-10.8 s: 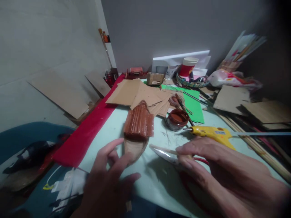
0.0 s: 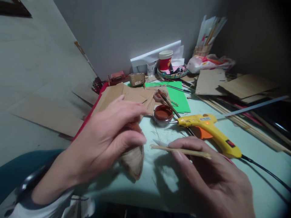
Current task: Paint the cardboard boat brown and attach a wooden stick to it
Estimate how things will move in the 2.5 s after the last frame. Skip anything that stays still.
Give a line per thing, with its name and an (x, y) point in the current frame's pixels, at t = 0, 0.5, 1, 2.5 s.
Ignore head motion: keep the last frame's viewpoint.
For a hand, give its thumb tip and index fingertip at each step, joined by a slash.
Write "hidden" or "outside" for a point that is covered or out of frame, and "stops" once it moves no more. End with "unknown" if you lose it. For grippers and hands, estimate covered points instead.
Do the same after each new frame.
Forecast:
brown-roofed cardboard boat: (132, 148) (132, 148) (126, 139) (132, 136)
short wooden stick: (181, 151) (177, 154) (156, 137) (170, 143)
left hand: (145, 131)/(154, 117) (123, 182)/(135, 170) unknown
right hand: (174, 150)/(171, 152) (168, 158)/(161, 154) (144, 157)/(146, 153) (158, 158)/(160, 153)

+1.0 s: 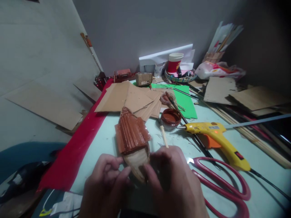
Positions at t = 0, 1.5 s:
brown-roofed cardboard boat: (133, 140) (132, 133)
short wooden stick: (165, 142) (184, 150)
right hand: (151, 162)/(154, 157) (170, 165)/(172, 160)

